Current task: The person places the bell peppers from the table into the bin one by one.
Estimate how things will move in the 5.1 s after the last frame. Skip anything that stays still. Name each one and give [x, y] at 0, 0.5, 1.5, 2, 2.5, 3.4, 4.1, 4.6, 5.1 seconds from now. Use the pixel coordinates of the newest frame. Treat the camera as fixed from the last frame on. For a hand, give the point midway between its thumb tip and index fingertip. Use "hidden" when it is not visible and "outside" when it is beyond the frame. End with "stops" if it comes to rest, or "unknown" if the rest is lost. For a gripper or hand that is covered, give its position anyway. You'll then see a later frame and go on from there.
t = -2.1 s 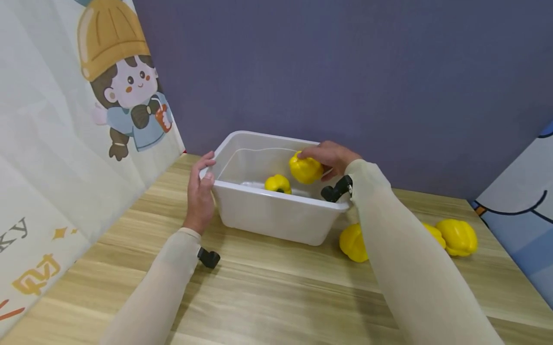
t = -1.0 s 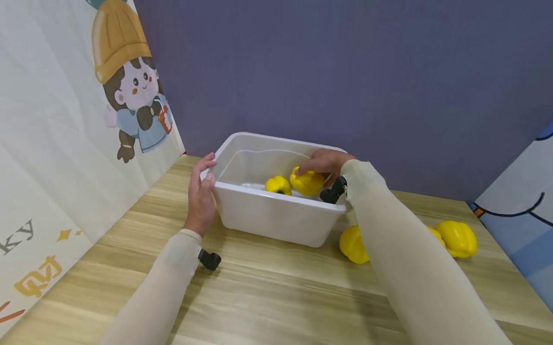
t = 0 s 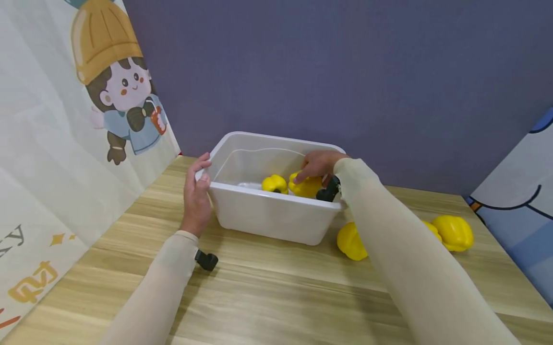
right hand: [300, 179] [300, 183] [301, 183] [302, 182] [303, 184] [301, 175] [300, 166] [299, 161] [303, 146]

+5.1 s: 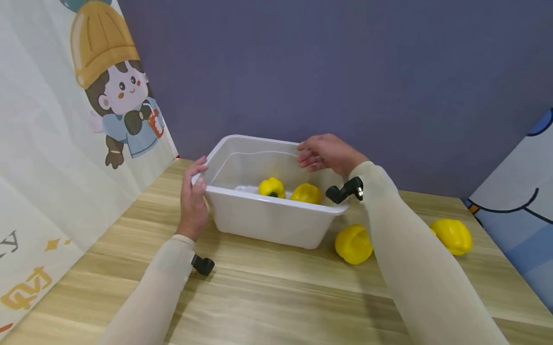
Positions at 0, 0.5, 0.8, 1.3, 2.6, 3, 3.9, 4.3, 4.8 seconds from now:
right hand: [301, 147] [310, 149] [316, 153] [331, 158] [365, 188] [370, 190] [372, 203] [369, 208] [366, 218]

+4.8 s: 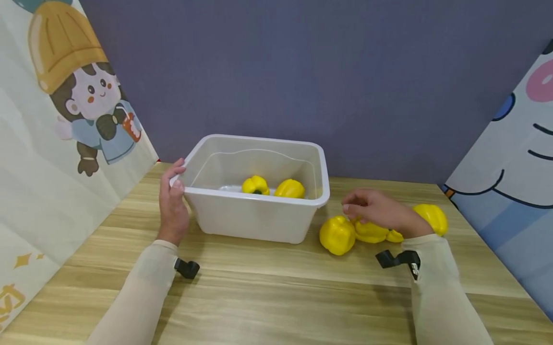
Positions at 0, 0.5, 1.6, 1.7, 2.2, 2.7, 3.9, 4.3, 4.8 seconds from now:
yellow bell pepper: [337, 235] [337, 235] [340, 227] [339, 227] [338, 226] [338, 226] [334, 225] stops
right hand: [346, 208] [342, 219] [338, 214] [339, 214] [341, 213] [341, 216] [335, 215] stops

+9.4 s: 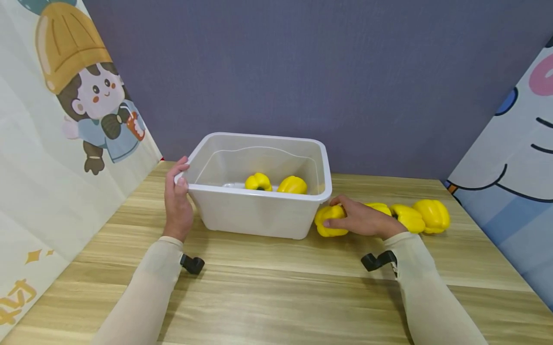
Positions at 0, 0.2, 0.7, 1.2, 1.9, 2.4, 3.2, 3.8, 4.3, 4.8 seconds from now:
yellow bell pepper: [331, 220] [331, 221] [331, 221] [331, 217] [335, 214] [338, 210] [342, 208] [342, 214] [341, 220] [339, 220]
left hand: [184, 171] [185, 171] [185, 171] [185, 172] [185, 172] [185, 171] [185, 171] [178, 173] [171, 176] [171, 176]
right hand: [331, 214] [331, 215] [331, 215] [327, 211] [334, 207] [338, 202] [341, 198] [341, 202] [341, 207] [339, 207]

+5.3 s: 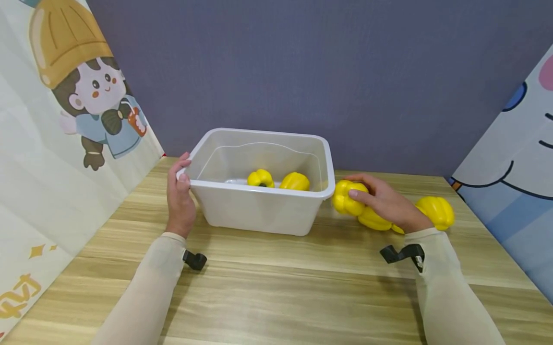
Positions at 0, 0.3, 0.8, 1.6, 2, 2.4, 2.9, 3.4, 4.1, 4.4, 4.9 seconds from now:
yellow bell pepper: [350, 197] [352, 195] [353, 192] [355, 188] [354, 186] [353, 186] [353, 186] [353, 186] [355, 182] [358, 175] [358, 173]
right hand: [350, 185] [353, 182] [356, 178] [361, 174] [361, 172] [360, 172] [359, 172] [359, 172] [363, 166] [370, 161] [371, 159]

